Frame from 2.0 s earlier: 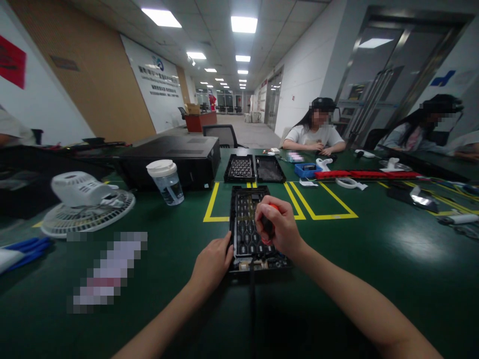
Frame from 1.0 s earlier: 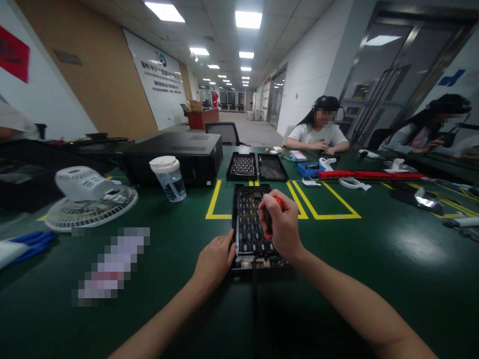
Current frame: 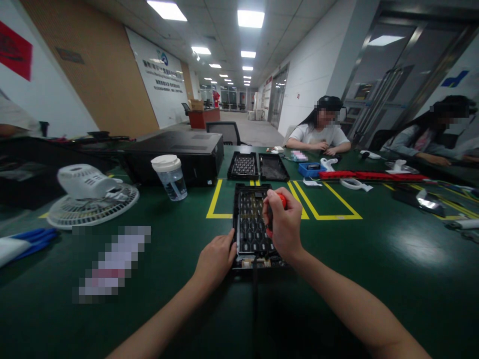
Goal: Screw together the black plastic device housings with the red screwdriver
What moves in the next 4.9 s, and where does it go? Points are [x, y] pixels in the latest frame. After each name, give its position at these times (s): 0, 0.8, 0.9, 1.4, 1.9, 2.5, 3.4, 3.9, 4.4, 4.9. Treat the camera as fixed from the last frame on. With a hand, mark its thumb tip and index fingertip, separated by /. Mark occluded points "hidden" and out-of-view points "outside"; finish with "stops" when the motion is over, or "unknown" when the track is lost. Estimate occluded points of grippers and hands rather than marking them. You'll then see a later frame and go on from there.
right hand: [270, 191]/[269, 204] [268, 193]/[266, 204] [268, 193]/[265, 204] [277, 195]/[272, 204] [285, 200]/[274, 210] [285, 208]/[270, 222] [281, 217]/[279, 239] [273, 208]/[270, 227] [271, 204]/[269, 221] [271, 199]/[267, 215]

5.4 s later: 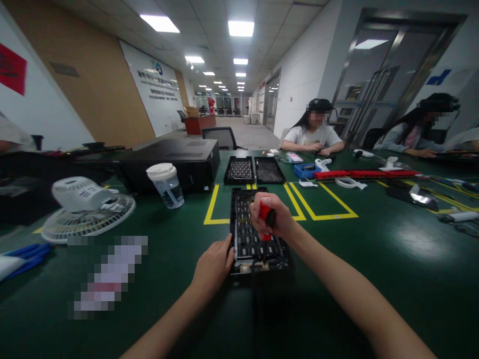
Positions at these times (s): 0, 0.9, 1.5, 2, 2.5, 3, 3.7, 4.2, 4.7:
right hand: [262, 200]/[259, 214] [265, 197]/[261, 210] [266, 197]/[262, 208] [276, 197]/[265, 211] [278, 200]/[265, 204] [269, 205]/[260, 215] [265, 209]/[258, 225] [263, 214]/[257, 229] [264, 210]/[259, 224]

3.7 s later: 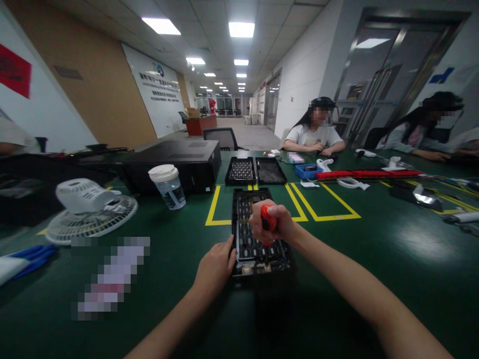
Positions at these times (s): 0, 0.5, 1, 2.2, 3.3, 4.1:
red and black screwdriver: [268, 229] [268, 233] [269, 231] [271, 232] [275, 228] [278, 228]
right hand: [267, 211]/[260, 227] [265, 216]/[259, 231] [266, 212]/[261, 226] [267, 208]/[263, 219] [278, 196]/[274, 209] [282, 197]/[276, 208]

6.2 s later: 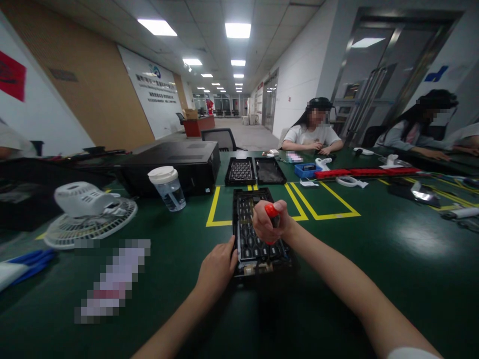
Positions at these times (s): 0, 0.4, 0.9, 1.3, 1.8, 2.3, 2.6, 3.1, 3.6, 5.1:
right hand: [274, 205]/[272, 224] [272, 197]/[266, 214] [274, 202]/[267, 218] [274, 203]/[266, 218] [273, 201]/[267, 215] [274, 202]/[267, 214] [276, 202]/[269, 213] [276, 200]/[270, 211] [278, 198]/[272, 208] [276, 195]/[271, 205]

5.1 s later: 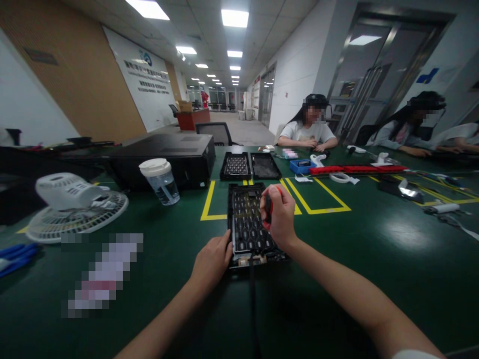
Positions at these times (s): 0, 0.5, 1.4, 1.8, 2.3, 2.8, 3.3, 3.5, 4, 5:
right hand: [272, 187]/[266, 197] [280, 186]/[267, 194] [271, 201]/[261, 205] [268, 201]/[269, 213] [267, 196]/[265, 208] [265, 193]/[264, 203] stops

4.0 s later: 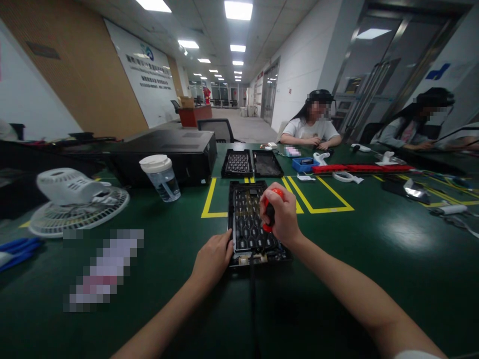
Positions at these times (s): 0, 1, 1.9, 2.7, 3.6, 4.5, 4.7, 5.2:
right hand: [266, 191]/[266, 202] [267, 188]/[267, 200] [270, 186]/[267, 194] [283, 186]/[268, 191] [276, 191]/[263, 194] [270, 198]/[267, 210] [270, 200]/[264, 215] [272, 197]/[268, 211]

